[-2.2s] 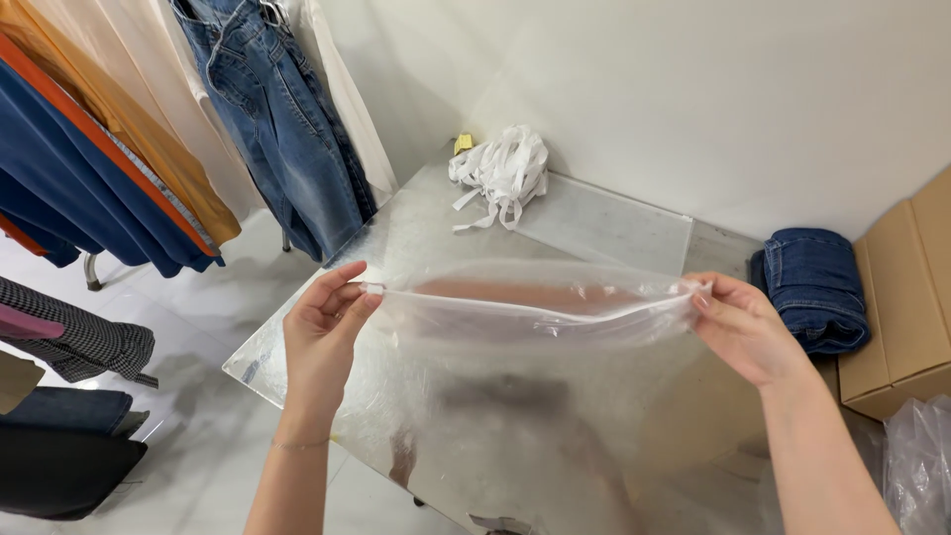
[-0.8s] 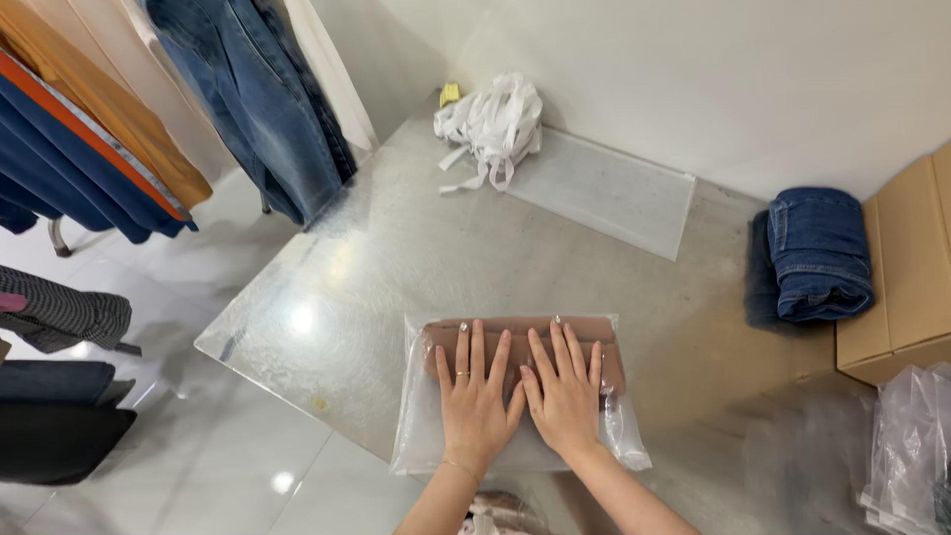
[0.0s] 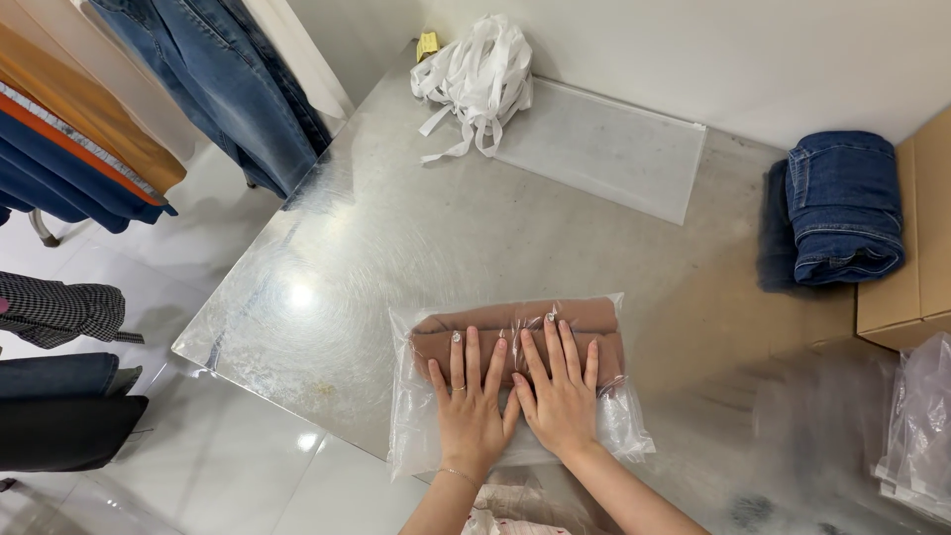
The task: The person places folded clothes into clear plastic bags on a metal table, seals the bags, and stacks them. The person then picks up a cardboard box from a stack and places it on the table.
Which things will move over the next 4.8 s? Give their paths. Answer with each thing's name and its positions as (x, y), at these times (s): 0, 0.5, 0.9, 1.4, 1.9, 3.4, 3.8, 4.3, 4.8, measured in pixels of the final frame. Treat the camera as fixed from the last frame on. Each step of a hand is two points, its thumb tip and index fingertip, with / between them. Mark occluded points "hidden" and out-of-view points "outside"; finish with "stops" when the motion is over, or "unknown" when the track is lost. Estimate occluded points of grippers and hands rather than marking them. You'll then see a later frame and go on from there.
brown garment in clear plastic bag: (516, 367) (515, 368) (515, 368) (516, 367) (788, 407) outside outside outside outside
left hand: (519, 388)/(503, 340) (515, 389)/(489, 340) (479, 402)/(442, 356) (427, 384)/(389, 362) (634, 365)/(628, 335) outside outside (575, 361)/(532, 313) (514, 317)/(495, 275)
right hand: (518, 375)/(523, 331) (517, 377)/(524, 332) (559, 376)/(590, 327) (605, 358)/(612, 360) outside outside outside (847, 435)/(820, 410) (667, 283)/(680, 260)

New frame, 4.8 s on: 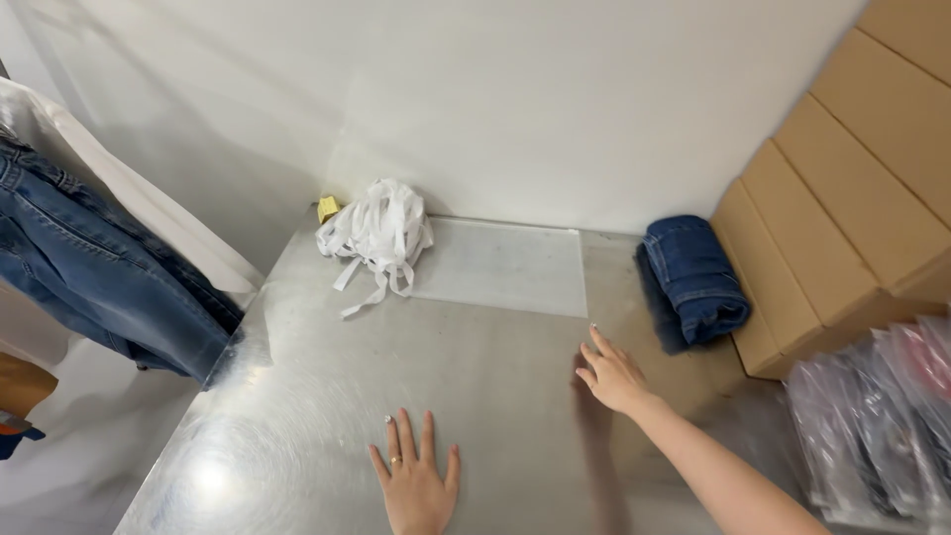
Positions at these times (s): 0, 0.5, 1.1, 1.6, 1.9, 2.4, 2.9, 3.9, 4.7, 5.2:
clear plastic zip bag: (501, 266) (501, 266) (554, 410) (555, 403) (580, 404) (581, 332) (497, 466) (494, 445) (541, 478) (516, 439)
left hand: (453, 447)/(425, 411) (450, 444)/(422, 411) (442, 443)/(417, 407) (445, 435)/(420, 402) (461, 440)/(458, 425) (481, 411)/(519, 409) (346, 466)/(309, 453) (640, 505)/(655, 505) (551, 332)/(555, 341) (533, 435)/(503, 393)
right hand: (578, 370)/(582, 346) (567, 338)/(574, 323) (599, 525)/(595, 525) (650, 448)/(666, 446) (627, 410)/(642, 423) (787, 321)/(784, 318) (685, 523)/(702, 533) (687, 524)/(674, 521) outside (718, 471)/(742, 457)

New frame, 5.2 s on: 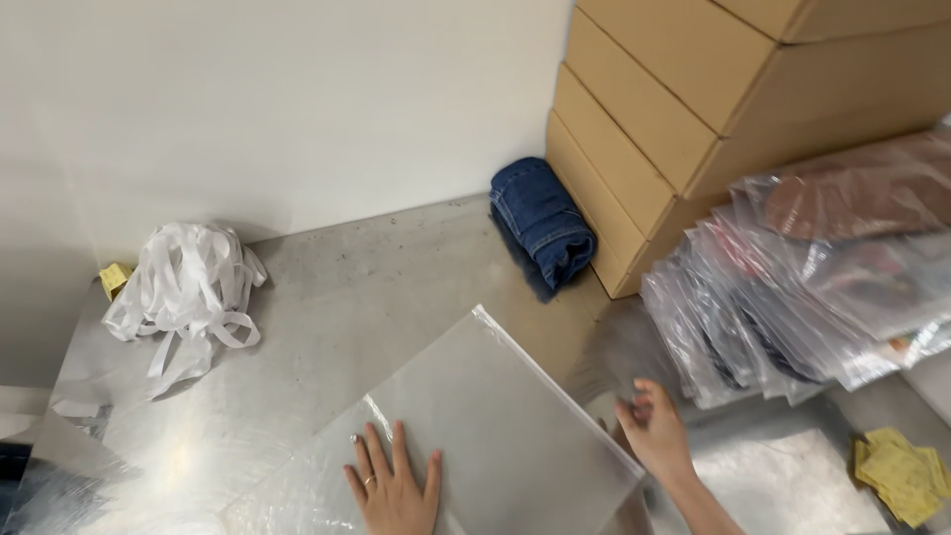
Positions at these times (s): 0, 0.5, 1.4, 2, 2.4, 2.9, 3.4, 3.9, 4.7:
clear plastic zip bag: (416, 468) (339, 423) (335, 487) (335, 487) (335, 487) (335, 487) (348, 502) (353, 513) (355, 474)
folded blue jeans: (544, 220) (536, 212) (580, 431) (590, 443) (617, 451) (642, 454) (623, 442) (598, 448) (490, 404)
left hand: (436, 452)/(392, 422) (353, 448)/(335, 417) (602, 458)/(542, 412) (548, 421)/(525, 399) (548, 406)/(581, 410) (540, 426)/(506, 419) (498, 431)/(493, 440) (474, 465)/(475, 468) outside/(498, 512)
right hand: (617, 406)/(635, 382) (514, 253)/(541, 189) (605, 490)/(639, 420) (595, 433)/(583, 426) (665, 432)/(619, 426) (680, 498)/(653, 479) (654, 427)/(645, 416) (627, 446)/(616, 402) (599, 420)/(573, 393)

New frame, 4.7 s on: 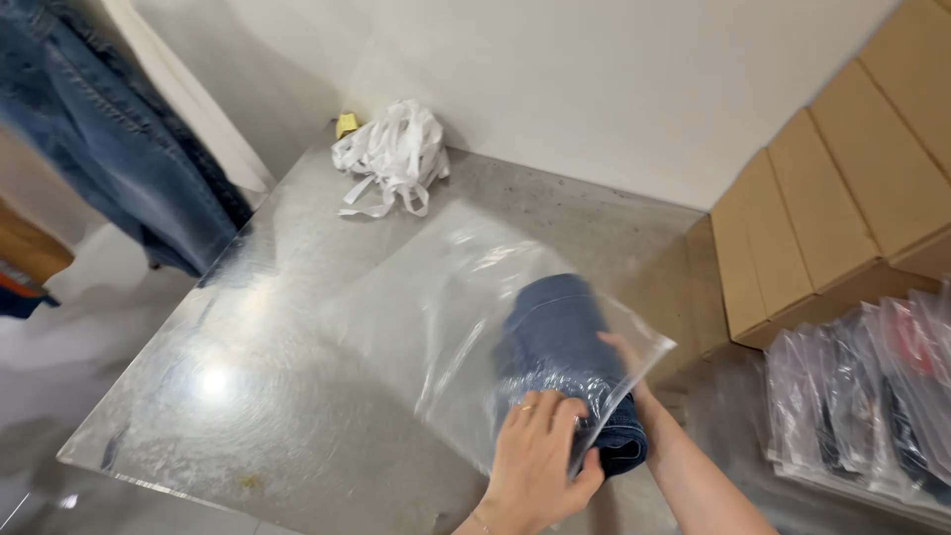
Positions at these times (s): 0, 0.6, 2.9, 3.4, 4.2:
clear plastic zip bag: (475, 334) (542, 302) (476, 386) (473, 392) (469, 383)
folded blue jeans: (571, 369) (585, 362) (465, 271) stops
left hand: (589, 457)/(577, 425) (507, 433)/(512, 426) unknown
right hand: (671, 432)/(652, 401) (629, 364)/(601, 352) (624, 468)/(623, 482) (628, 482)/(626, 495) (618, 481)/(615, 477)

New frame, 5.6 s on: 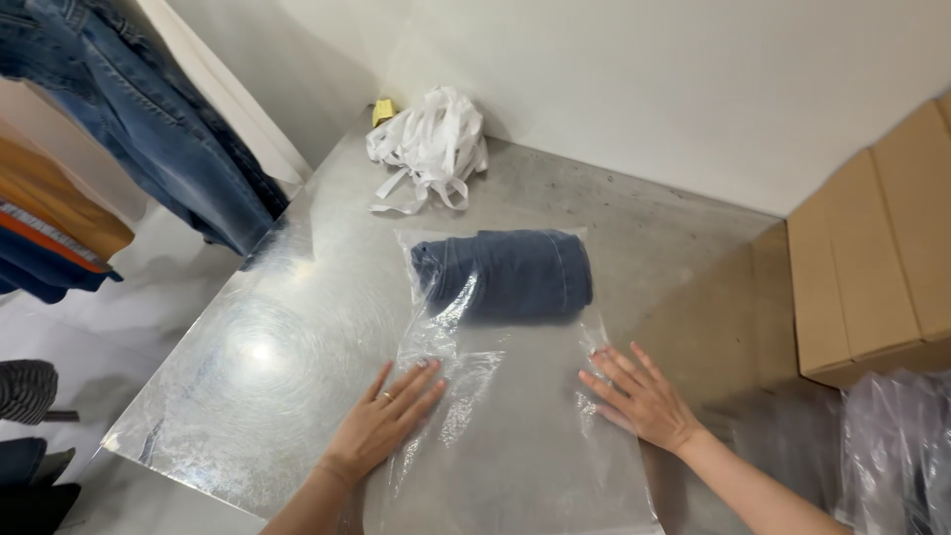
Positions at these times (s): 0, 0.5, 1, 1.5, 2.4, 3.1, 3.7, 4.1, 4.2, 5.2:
clear plastic zip bag: (505, 379) (523, 413) (534, 448) (525, 432) (530, 429) (515, 364) (511, 435) (511, 430) (509, 432) (507, 412)
folded blue jeans: (501, 276) (516, 371) (525, 449) (526, 430) (534, 441) (515, 375) (514, 416) (511, 413) (511, 414) (508, 392)
left hand: (413, 418)/(441, 379) (393, 482)/(412, 496) (439, 457)/(406, 430) (521, 401)/(492, 352) (456, 373)/(413, 355) (402, 315)/(380, 288) outside/(391, 511) (536, 418)/(509, 363) (531, 427)/(512, 372) (512, 434)/(505, 386)
right hand: (595, 401)/(583, 373) (640, 485)/(624, 497) (614, 457)/(644, 407) (541, 401)/(545, 353) (591, 377)/(618, 359) (649, 313)/(652, 307) (638, 501)/(641, 494) (530, 386)/(542, 347) (528, 400)/(539, 358) (522, 404)/(539, 363)

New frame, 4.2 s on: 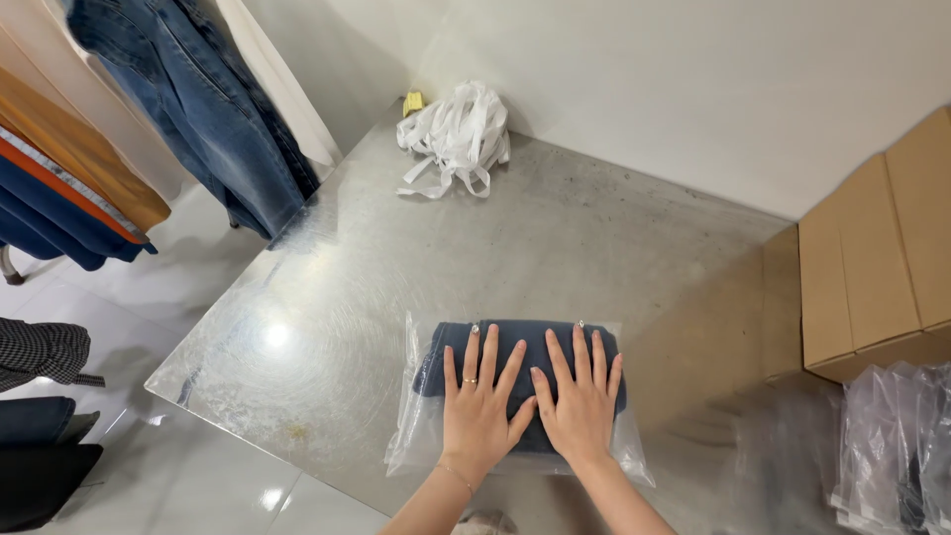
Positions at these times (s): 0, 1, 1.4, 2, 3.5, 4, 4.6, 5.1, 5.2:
clear plastic zip bag: (517, 397) (515, 381) (504, 387) (657, 414) outside outside outside outside outside
folded blue jeans: (520, 379) (517, 361) (511, 378) (668, 406) outside outside outside outside outside
left hand: (538, 393)/(523, 339) (520, 403)/(515, 357) (424, 371)/(375, 342) (543, 383)/(544, 351) outside outside outside outside outside
right hand: (537, 370)/(548, 331) (530, 374)/(548, 337) (588, 383)/(635, 377) (825, 469)/(814, 453) outside outside outside outside outside

